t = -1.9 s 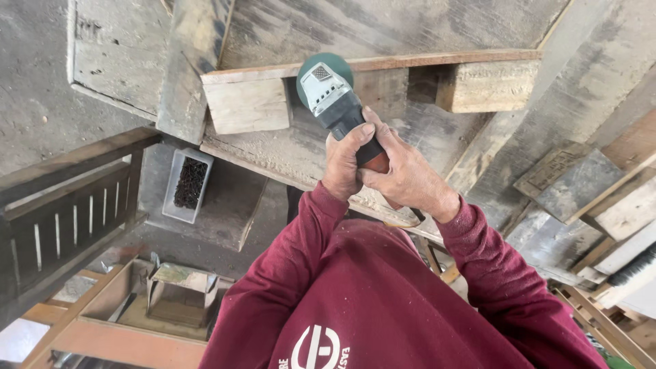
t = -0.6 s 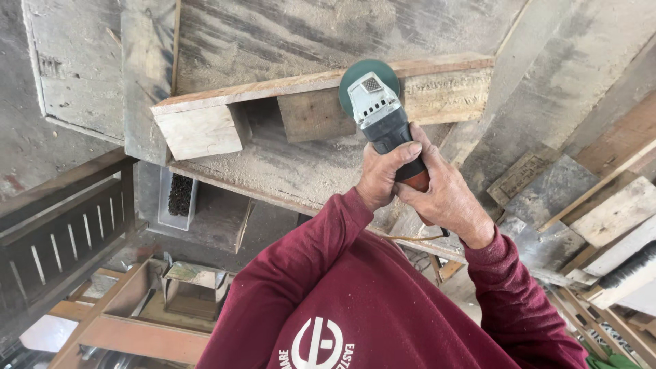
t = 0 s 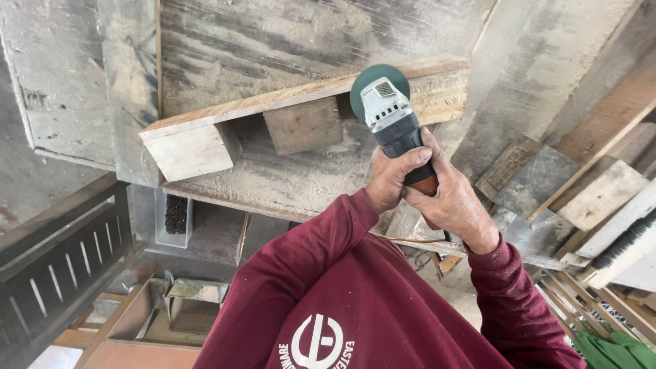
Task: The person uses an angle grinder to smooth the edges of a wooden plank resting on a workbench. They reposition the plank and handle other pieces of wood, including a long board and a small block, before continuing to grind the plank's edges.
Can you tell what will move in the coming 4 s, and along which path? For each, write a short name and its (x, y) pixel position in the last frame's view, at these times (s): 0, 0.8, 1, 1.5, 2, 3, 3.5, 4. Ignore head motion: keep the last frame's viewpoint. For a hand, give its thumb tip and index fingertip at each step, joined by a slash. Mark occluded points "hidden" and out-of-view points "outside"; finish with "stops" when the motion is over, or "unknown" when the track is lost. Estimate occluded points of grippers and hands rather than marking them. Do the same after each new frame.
angle grinder with green disc: (398, 134) (477, 125) (498, 119) (449, 154) (267, 166) (324, 168) (312, 153) (360, 143)
left hand: (424, 151)/(424, 140) (503, 147)/(496, 129) (524, 142)/(520, 129) (466, 180)/(464, 157) (290, 178)/(300, 162) (345, 185)/(346, 166) (337, 168)/(340, 155) (384, 162)/(386, 147)
right hand: (406, 191)/(429, 128) (467, 179)/(509, 123) (487, 172)/(535, 117) (430, 209)/(474, 159) (298, 222)/(298, 154) (340, 222)/(355, 159) (328, 212)/(340, 147) (365, 200)/(389, 138)

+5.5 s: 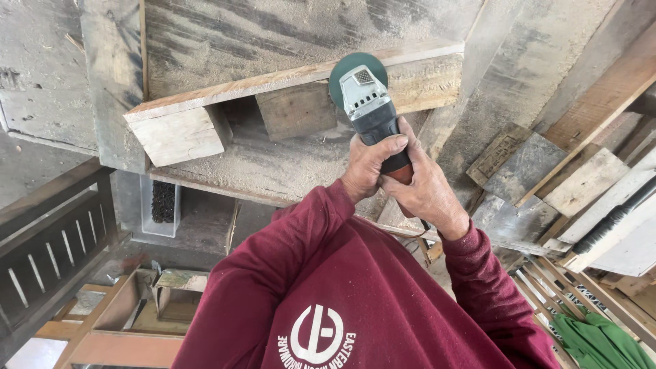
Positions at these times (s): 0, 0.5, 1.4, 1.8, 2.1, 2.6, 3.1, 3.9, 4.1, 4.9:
angle grinder with green disc: (375, 122) (395, 118) (409, 120) (456, 113) (477, 116) (338, 175) (317, 171) (299, 173) (290, 152) (294, 154)
left hand: (401, 139)/(399, 127) (422, 136)/(417, 122) (439, 141)/(435, 125) (478, 138)/(476, 122) (492, 142)/(489, 127) (363, 190)/(363, 177) (339, 186)/(341, 176) (322, 182)/(324, 170) (315, 179)/(320, 168) (317, 174)/(320, 165)
right hand: (381, 180)/(405, 114) (400, 174)/(427, 112) (412, 175)/(445, 118) (443, 167)/(487, 116) (448, 171)/(498, 121) (352, 232)/(367, 171) (334, 232)/(348, 178) (321, 229)/(331, 174) (317, 223)/(330, 167) (320, 220)/(332, 164)

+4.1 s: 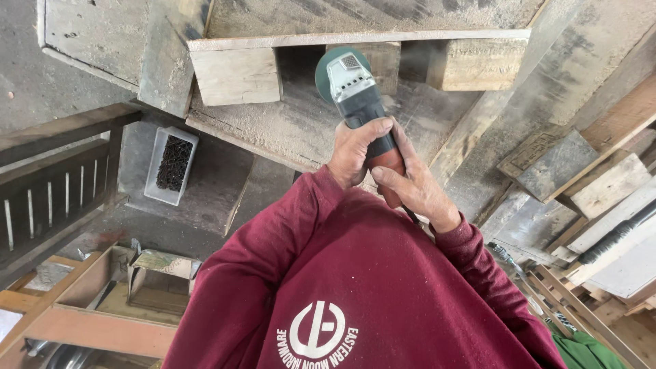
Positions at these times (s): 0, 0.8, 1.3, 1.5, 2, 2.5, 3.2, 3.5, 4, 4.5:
angle grinder with green disc: (361, 107) (364, 108) (370, 120) (377, 105) (394, 120) (360, 105) (364, 146) (361, 153) (358, 139) (373, 147)
left hand: (385, 134)/(386, 127) (388, 129)/(388, 123) (395, 129)/(392, 113) (403, 125)/(400, 118) (417, 131)/(414, 124) (384, 128)/(382, 115) (387, 160)/(385, 150) (384, 167)/(381, 157) (383, 155)/(380, 146) (396, 163)/(393, 153)
right hand: (377, 180)/(391, 131) (382, 178)/(395, 127) (383, 175)/(400, 123) (392, 174)/(407, 127) (402, 175)/(419, 127) (379, 174)/(391, 124) (383, 203)/(393, 153) (382, 211)/(391, 158) (384, 200)/(390, 146) (393, 204)/(403, 153)

